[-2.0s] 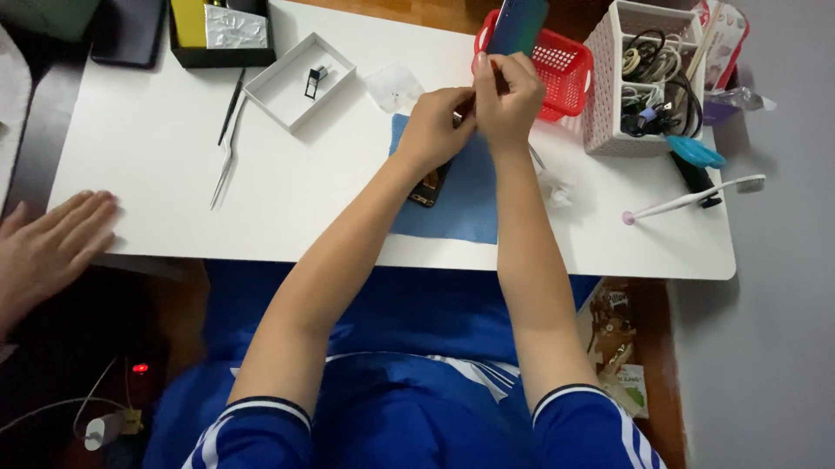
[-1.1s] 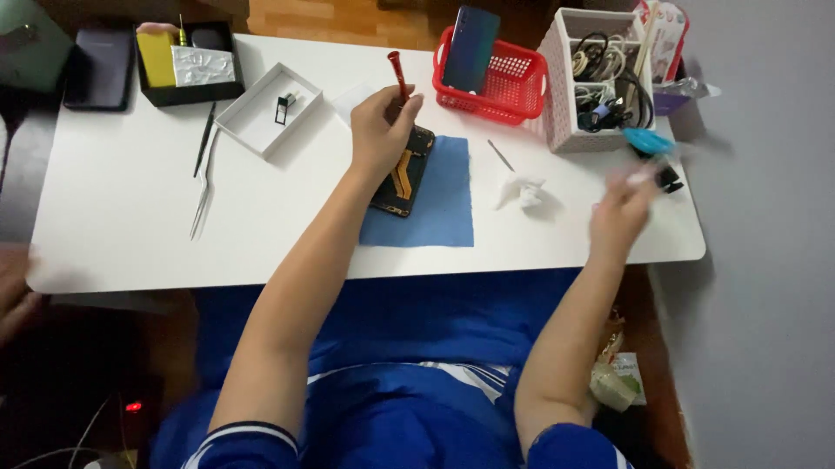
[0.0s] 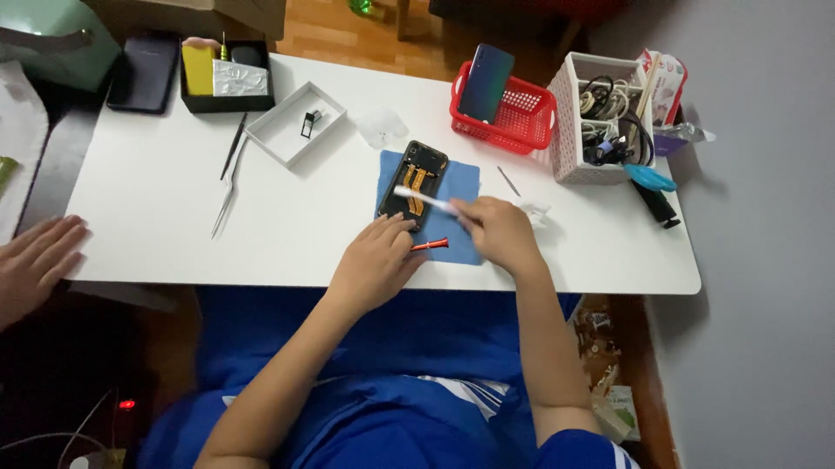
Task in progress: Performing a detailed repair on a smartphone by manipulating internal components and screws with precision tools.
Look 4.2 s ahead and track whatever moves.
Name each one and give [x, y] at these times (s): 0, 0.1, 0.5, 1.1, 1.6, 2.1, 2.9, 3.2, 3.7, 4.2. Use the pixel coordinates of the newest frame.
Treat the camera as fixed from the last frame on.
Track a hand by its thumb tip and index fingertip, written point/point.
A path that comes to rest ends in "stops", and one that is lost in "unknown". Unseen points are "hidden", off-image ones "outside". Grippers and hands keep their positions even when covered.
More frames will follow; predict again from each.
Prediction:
pink and white toothbrush: [446, 207] [457, 197] [540, 165] [195, 184] [379, 100] [374, 98] [355, 151] [369, 172] [376, 189] [386, 210]
red precision screwdriver: [424, 246] [423, 247] [424, 245] [409, 237] [430, 236] [476, 144] [484, 144] [478, 148] stops
left hand: [421, 259]/[406, 253] [421, 260]/[407, 254] [417, 258]/[405, 253] [411, 254]/[393, 244] [419, 256]/[411, 247] [376, 125]/[370, 117] [344, 164]/[367, 157] [343, 183]/[364, 173] [338, 199]/[366, 188] [352, 216]/[380, 207]
right hand: [461, 216]/[451, 205] [472, 215]/[462, 202] [526, 169]/[540, 159] [571, 212]/[661, 123] [412, 239]/[412, 238] [495, 122]/[484, 135] [507, 122]/[489, 137] [498, 123]/[483, 139] [489, 124]/[476, 141] [487, 126]/[475, 141]

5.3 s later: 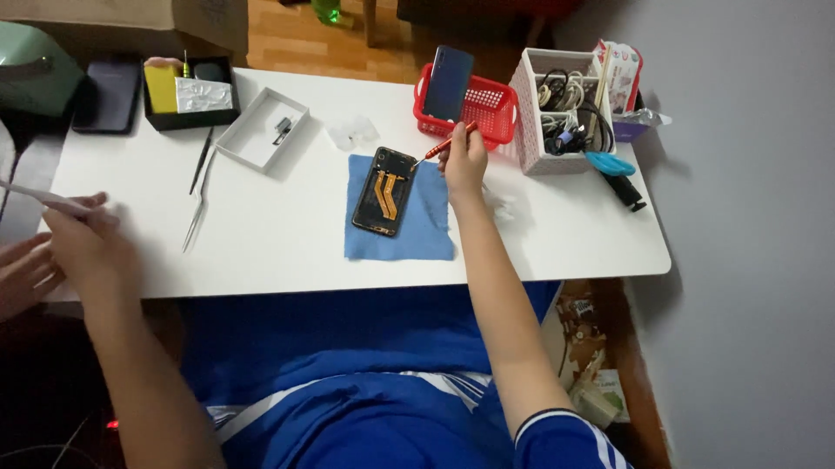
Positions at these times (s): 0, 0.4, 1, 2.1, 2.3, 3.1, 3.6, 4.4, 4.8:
red precision screwdriver: [445, 143] [444, 144] [438, 143] [432, 208] [427, 215] [417, 221] [423, 219] stops
left hand: [93, 217]/[89, 209] [360, 227]/[332, 181] [407, 177]/[408, 153] [363, 240]/[367, 224] [369, 246]/[374, 224] [393, 257]/[394, 224] [392, 256]/[389, 227] [388, 254]/[384, 226] [391, 244]/[380, 226]
right hand: [461, 124]/[449, 136] [460, 120]/[447, 137] [448, 124]/[441, 140] [444, 199]/[433, 206] [434, 209]/[426, 213] [416, 221]/[413, 219] [429, 217]/[423, 219] [425, 215]/[421, 219] [440, 216]/[427, 216]

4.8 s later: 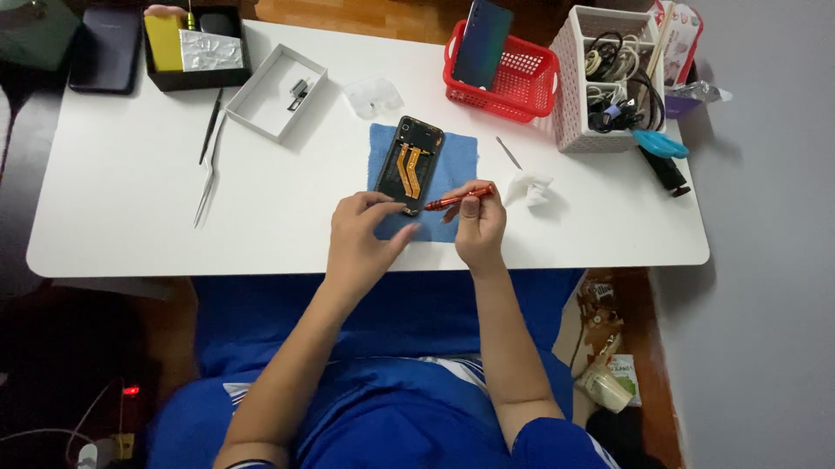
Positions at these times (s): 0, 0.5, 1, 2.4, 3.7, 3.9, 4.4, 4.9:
right hand: [471, 198]/[455, 196] [483, 198]/[464, 197] [482, 198]/[464, 196] [471, 198]/[461, 198] [452, 201]/[447, 200] stops

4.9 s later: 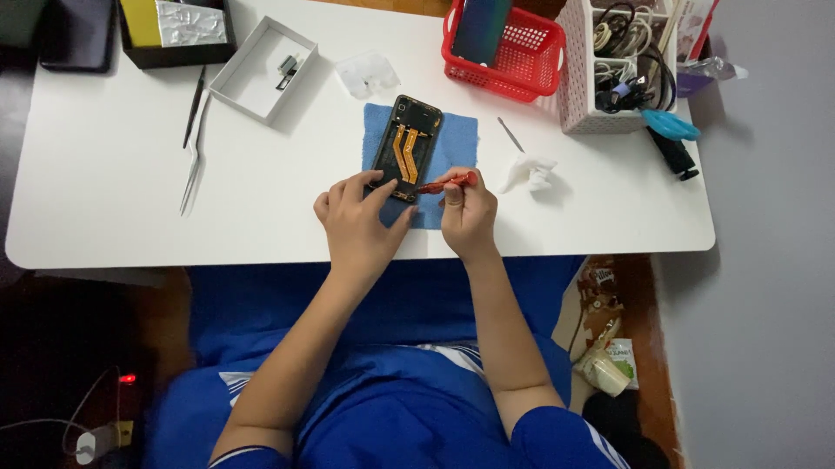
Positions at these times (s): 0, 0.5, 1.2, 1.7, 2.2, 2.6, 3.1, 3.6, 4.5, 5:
left hand: [407, 209]/[394, 185] [409, 209]/[394, 186] [409, 207]/[402, 203] [406, 207]/[401, 204] [404, 209]/[400, 205] [404, 209]/[400, 207] [404, 209]/[400, 207] [413, 216]/[396, 182] [411, 213]/[398, 189] [411, 212]/[398, 190]
right hand: [450, 182]/[443, 182] [451, 182]/[445, 182] [466, 186]/[453, 186] [459, 186]/[448, 187] [457, 188]/[445, 187] [455, 188]/[445, 187] [450, 190]/[442, 189] [456, 185]/[448, 184] [446, 191]/[441, 187] [447, 191]/[441, 186]

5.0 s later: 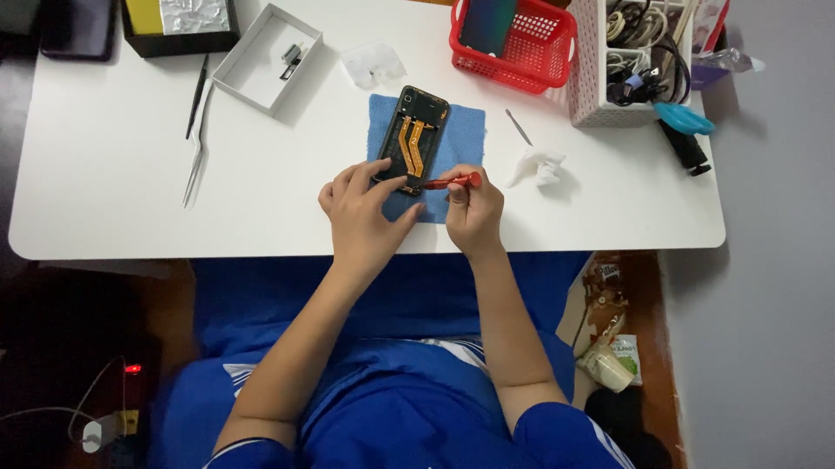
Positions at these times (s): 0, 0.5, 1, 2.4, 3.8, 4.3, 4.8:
right hand: [453, 184]/[448, 180] [458, 181]/[450, 177] [458, 181]/[451, 177] [469, 178]/[456, 177] stops

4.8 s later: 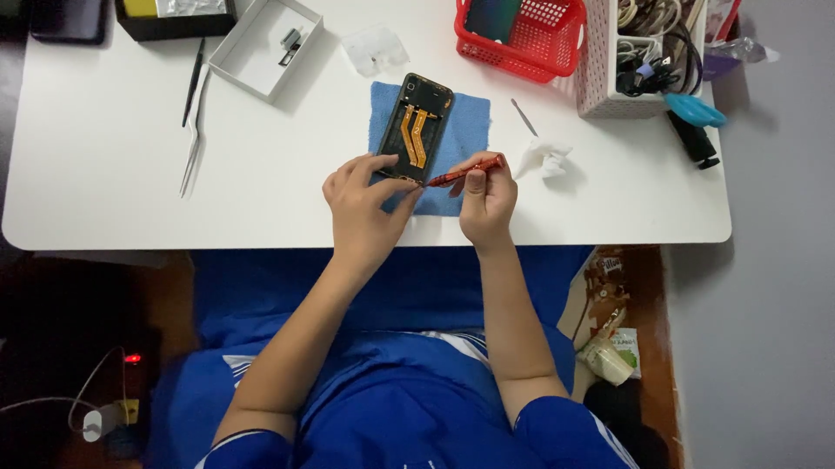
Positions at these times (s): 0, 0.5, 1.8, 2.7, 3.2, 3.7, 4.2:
red precision screwdriver: [463, 172] [452, 177] [437, 147] [430, 138] [419, 141] [418, 138] [411, 145]
left hand: [415, 192]/[412, 189] [412, 195]/[408, 193] [397, 197]/[390, 183] [415, 174]/[412, 160] [419, 168]/[417, 151] [415, 171]/[423, 161] [423, 177]/[420, 148]
right hand: [474, 170]/[461, 171] [459, 175]/[450, 176] [429, 150]/[430, 154] [411, 134]/[417, 120] [401, 139]/[394, 123] [401, 134]/[393, 119] [393, 145]/[389, 126]

